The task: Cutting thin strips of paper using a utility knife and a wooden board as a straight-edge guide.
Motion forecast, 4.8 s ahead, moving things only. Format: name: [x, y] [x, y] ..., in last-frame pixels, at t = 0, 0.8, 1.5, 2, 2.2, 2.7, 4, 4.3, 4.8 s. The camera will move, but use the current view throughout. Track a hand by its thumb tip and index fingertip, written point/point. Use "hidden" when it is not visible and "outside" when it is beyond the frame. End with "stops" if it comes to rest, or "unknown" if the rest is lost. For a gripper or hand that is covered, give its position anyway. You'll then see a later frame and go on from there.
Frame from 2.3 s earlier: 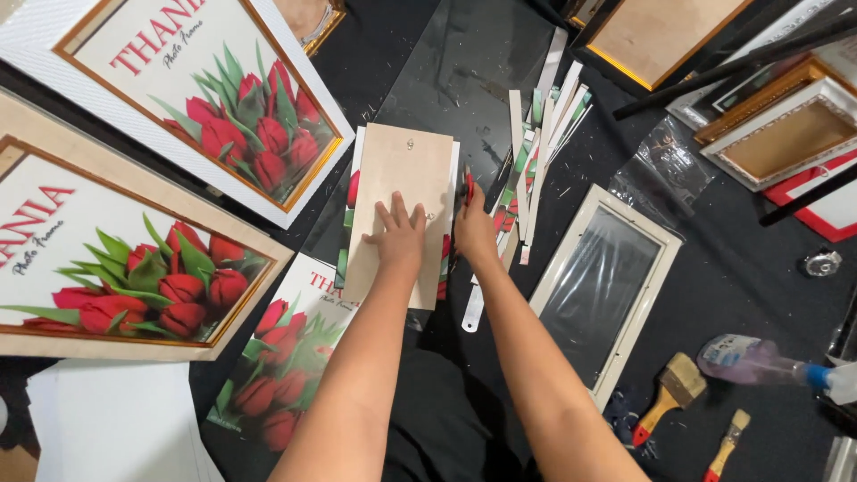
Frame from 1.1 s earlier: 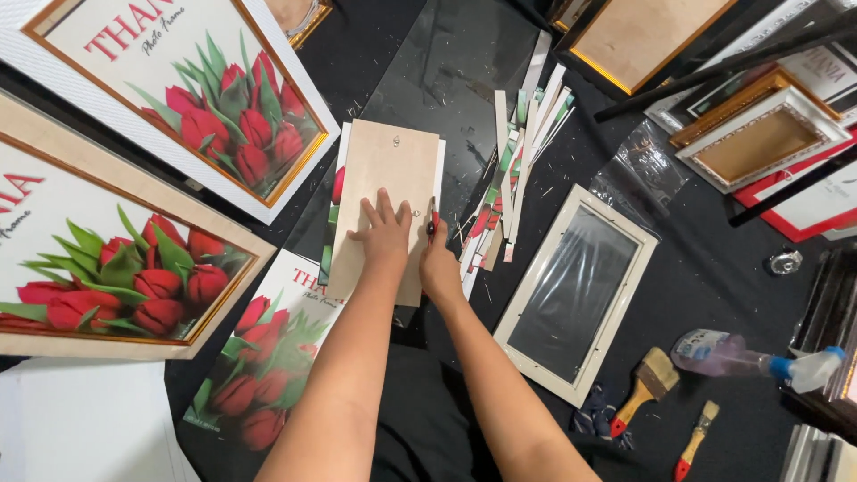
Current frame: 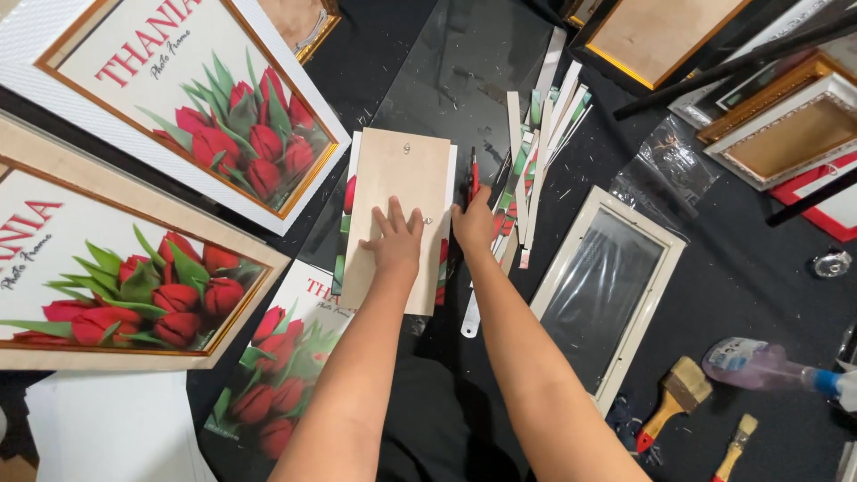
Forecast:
red utility knife: [474, 175] [452, 166] [451, 166] [455, 159] [449, 169] [471, 165] [455, 202] [455, 157] [474, 191]
right hand: [456, 204]/[477, 188] [451, 191]/[454, 186] [449, 190]/[452, 189] [453, 180]/[459, 181] [444, 194]/[448, 193] [446, 191]/[473, 184] [453, 224]/[458, 224] [454, 180]/[459, 183] [462, 212]/[474, 209]

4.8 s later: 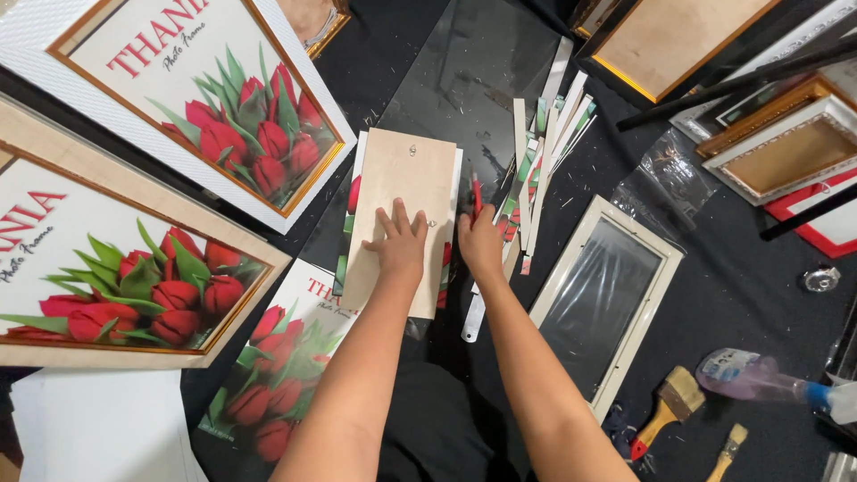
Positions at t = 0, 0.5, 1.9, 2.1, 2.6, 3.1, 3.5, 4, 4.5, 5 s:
red utility knife: [477, 197] [475, 182] [449, 264] [449, 269] [473, 244] [460, 161] [452, 221] [449, 264] [448, 289] [464, 170]
right hand: [464, 218]/[477, 215] [454, 208]/[476, 202] [446, 294]/[449, 289] [447, 298]/[449, 293] [459, 264]/[464, 268] [458, 182]/[460, 187] [448, 248]/[452, 249] [448, 293]/[449, 291] [446, 317]/[449, 314] [458, 193]/[464, 199]

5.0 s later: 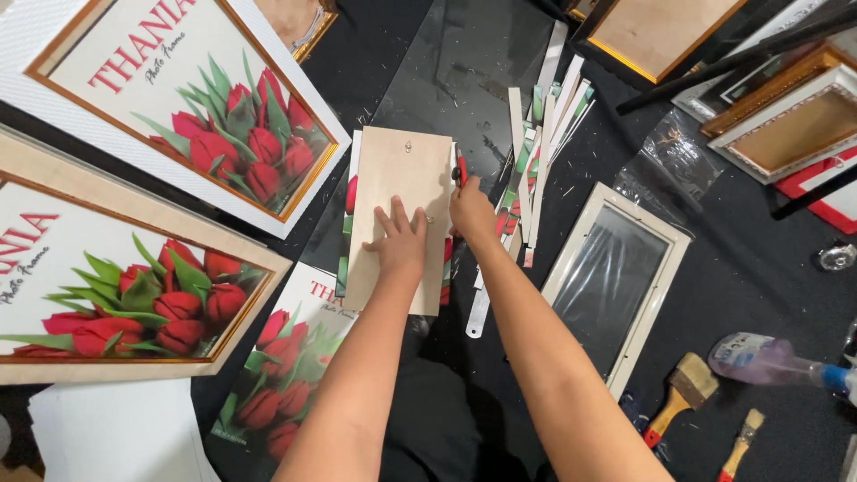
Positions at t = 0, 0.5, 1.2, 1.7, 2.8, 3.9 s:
red utility knife: [461, 167] [453, 216] [474, 187] [462, 154] [462, 164] [456, 156]
right hand: [455, 191]/[462, 197] [449, 244]/[455, 245] [454, 213]/[476, 210] [461, 174]/[466, 178] [460, 186]/[462, 193] [453, 180]/[455, 185]

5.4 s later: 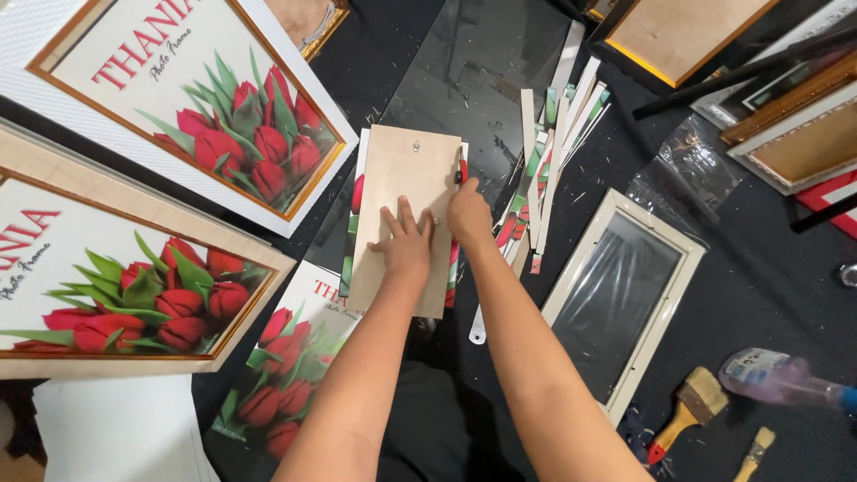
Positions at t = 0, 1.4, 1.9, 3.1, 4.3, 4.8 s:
red utility knife: [462, 170] [462, 162] [469, 169] [451, 273] [475, 194] [461, 158]
right hand: [461, 195]/[465, 195] [458, 185]/[462, 189] [460, 189]/[467, 195] [448, 302]/[452, 301] [453, 220]/[478, 218] [460, 179]/[465, 186]

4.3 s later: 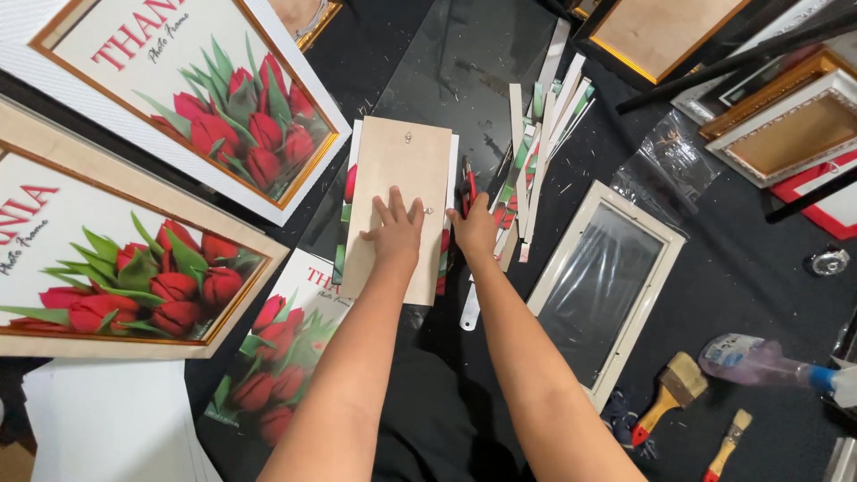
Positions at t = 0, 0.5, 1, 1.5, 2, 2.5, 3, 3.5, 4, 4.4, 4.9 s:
red utility knife: [470, 183] [456, 148] [458, 171] [457, 158] [460, 158] [451, 184] [470, 173] [469, 181] [446, 248] [456, 222] [446, 226]
left hand: [395, 255]/[415, 202] [395, 258]/[415, 203] [396, 266]/[416, 207] [397, 263]/[417, 207] [397, 270]/[414, 208] [396, 261]/[416, 204] [394, 257]/[416, 201] [394, 255]/[416, 201] [397, 252]/[416, 200] [407, 240]/[416, 197] [412, 266]/[387, 190]
right hand: [448, 208]/[472, 207] [455, 168]/[460, 176] [454, 192]/[461, 197] [455, 182]/[458, 187] [453, 181]/[460, 187] [449, 209]/[454, 210] [451, 195]/[470, 197] [464, 201]/[467, 211] [445, 274]/[448, 274] [450, 248]/[460, 237] [447, 253]/[453, 238]

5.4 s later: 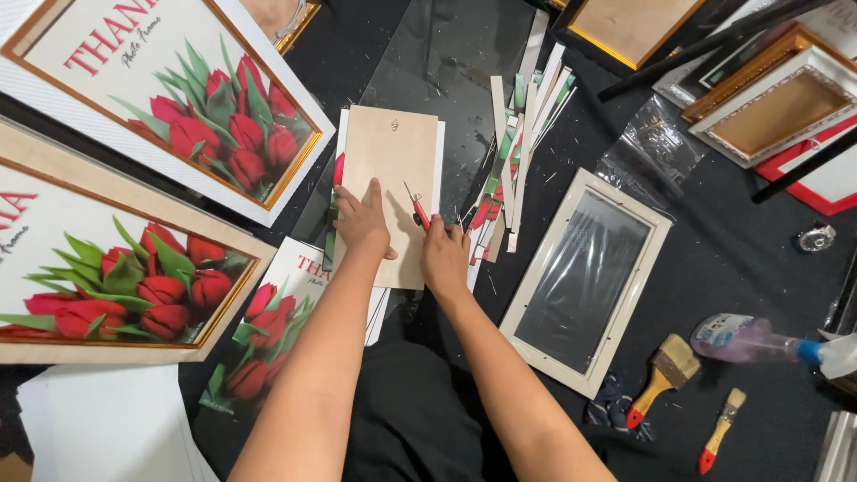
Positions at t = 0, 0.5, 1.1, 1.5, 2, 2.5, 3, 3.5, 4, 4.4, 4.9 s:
red utility knife: [420, 213] [431, 196] [430, 219] [428, 223] [426, 255] [426, 284] [440, 253] [425, 226] [427, 259] [425, 271] [432, 295]
left hand: [393, 256]/[370, 181] [395, 247]/[385, 173] [385, 265]/[402, 205] [378, 252]/[401, 203] [376, 245]/[401, 204] stops
right hand: [427, 234]/[434, 218] [430, 226]/[441, 221] [427, 242]/[433, 242] [427, 252]/[430, 250] [423, 283]/[428, 277] [424, 313]/[428, 310] [432, 274]/[436, 277] [424, 255]/[426, 256] [423, 290]/[430, 281] [425, 307]/[429, 296] [430, 323]/[436, 322]

